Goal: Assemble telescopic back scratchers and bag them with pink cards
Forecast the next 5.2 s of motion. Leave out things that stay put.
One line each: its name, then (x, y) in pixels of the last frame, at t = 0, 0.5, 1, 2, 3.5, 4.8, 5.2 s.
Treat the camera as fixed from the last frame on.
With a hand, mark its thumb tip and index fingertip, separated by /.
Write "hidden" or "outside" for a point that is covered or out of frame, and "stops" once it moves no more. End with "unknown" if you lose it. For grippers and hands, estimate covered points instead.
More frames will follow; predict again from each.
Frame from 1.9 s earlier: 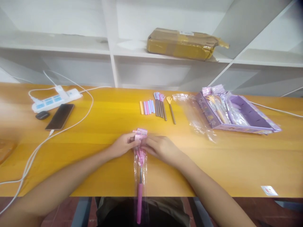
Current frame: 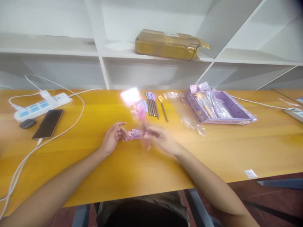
bagged pink back scratcher: (141, 118) (209, 101) (212, 104) (202, 102) stops
telescopic rod with yellow claw: (163, 109) (163, 109) (163, 109) (163, 109) (164, 108) (130, 98) (133, 128)
yellow handle sleeve: (135, 108) (135, 108) (135, 108) (135, 108) (135, 108) (127, 104) (129, 136)
left hand: (119, 124)/(125, 125) (127, 132)/(133, 136) (129, 134)/(135, 138) (131, 135)/(135, 138) (129, 140)/(134, 140) (129, 138)/(132, 138) (139, 149)/(139, 135)
right hand: (145, 135)/(145, 136) (212, 97)/(214, 95) (211, 105)/(215, 103) unknown

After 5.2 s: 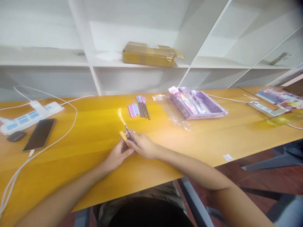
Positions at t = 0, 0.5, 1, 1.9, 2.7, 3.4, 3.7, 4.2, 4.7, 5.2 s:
telescopic rod with yellow claw: (127, 129) (155, 121) (158, 123) (161, 121) (158, 122) (161, 124) (158, 122) (154, 125) (148, 128) (146, 131)
yellow handle sleeve: (124, 137) (133, 138) (137, 142) (137, 142) (134, 140) (131, 140) (130, 137) (129, 137) (126, 137) (127, 141)
left hand: (134, 147)/(134, 136) (129, 142)/(131, 151) (132, 145)/(133, 152) (133, 144)/(133, 151) (131, 142)/(129, 149) (129, 142)/(130, 149) (128, 140)/(128, 145) (127, 140)/(129, 138) (123, 140)/(127, 135) (126, 144)/(129, 139)
right hand: (127, 142)/(126, 142) (151, 125)/(144, 134) (151, 121)/(147, 130) (155, 122)/(148, 130) (151, 124)/(143, 135) (148, 128)/(140, 140) (149, 129)/(143, 133) (167, 105)/(160, 113) (156, 115)/(154, 122) (155, 116)/(154, 124)

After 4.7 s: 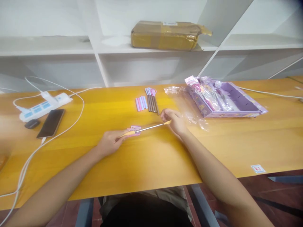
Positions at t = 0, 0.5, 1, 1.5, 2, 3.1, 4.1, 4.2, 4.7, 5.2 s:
telescopic rod with yellow claw: (153, 127) (152, 130) (149, 136) (150, 136) (149, 133) (146, 128) (145, 129) (146, 129) (145, 127) (142, 121)
yellow handle sleeve: (128, 134) (131, 138) (133, 141) (133, 138) (132, 136) (130, 130) (130, 133) (131, 132) (130, 131) (127, 126)
left hand: (126, 136)/(131, 131) (129, 141)/(133, 135) (132, 144)/(135, 137) (131, 140)/(135, 137) (129, 139)/(133, 135) (124, 132)/(128, 130) (126, 133)/(131, 130) (127, 133)/(132, 130) (126, 131)/(130, 131) (122, 127)/(125, 129)
right hand: (165, 110)/(162, 118) (164, 112)/(162, 120) (159, 120)/(157, 129) (166, 114)/(165, 122) (160, 115)/(159, 124) (156, 126)/(158, 126) (152, 129)/(153, 128) (152, 129)/(153, 128) (150, 122)/(152, 124) (155, 114)/(152, 115)

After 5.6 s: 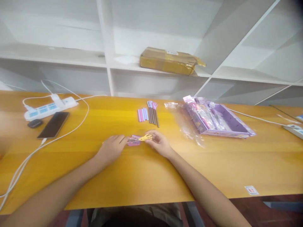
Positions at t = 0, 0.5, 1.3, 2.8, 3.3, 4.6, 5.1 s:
telescopic rod with yellow claw: (135, 139) (136, 124) (139, 121) (136, 119) (136, 115) (159, 91) (158, 92)
yellow handle sleeve: (117, 132) (94, 126) (82, 125) (84, 115) (80, 119) (28, 91) (24, 93)
left hand: (124, 143)/(127, 140) (128, 127)/(126, 128) (127, 126)/(138, 114) (129, 120)/(131, 112) (129, 119)/(128, 116) (86, 95)/(87, 91) (79, 97)/(81, 96)
right hand: (146, 140)/(145, 134) (148, 126)/(147, 126) (154, 123)/(150, 121) (153, 116)/(154, 120) (151, 114)/(148, 116) (225, 91)/(227, 89) (227, 92)/(222, 87)

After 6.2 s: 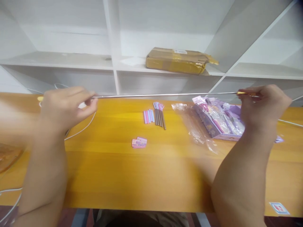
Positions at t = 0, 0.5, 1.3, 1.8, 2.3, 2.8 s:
telescopic rod with yellow claw: (166, 95) (166, 97) (146, 103) (141, 120) (138, 124) (137, 125)
yellow handle sleeve: (41, 99) (49, 102) (61, 110) (90, 121) stops
left hand: (90, 99)/(93, 99) (94, 102)/(99, 101) (107, 108)/(110, 104) (130, 122)/(130, 121) (131, 124)/(127, 128) (132, 125)/(125, 128)
right hand: (239, 95)/(240, 92) (233, 95)/(234, 90) (181, 100)/(178, 103) (153, 119)/(152, 124) (149, 122)/(150, 129) (148, 124)/(147, 129)

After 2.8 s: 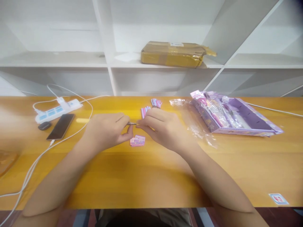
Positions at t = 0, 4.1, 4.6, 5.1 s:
telescopic rod with yellow claw: (133, 124) hidden hidden (150, 85)

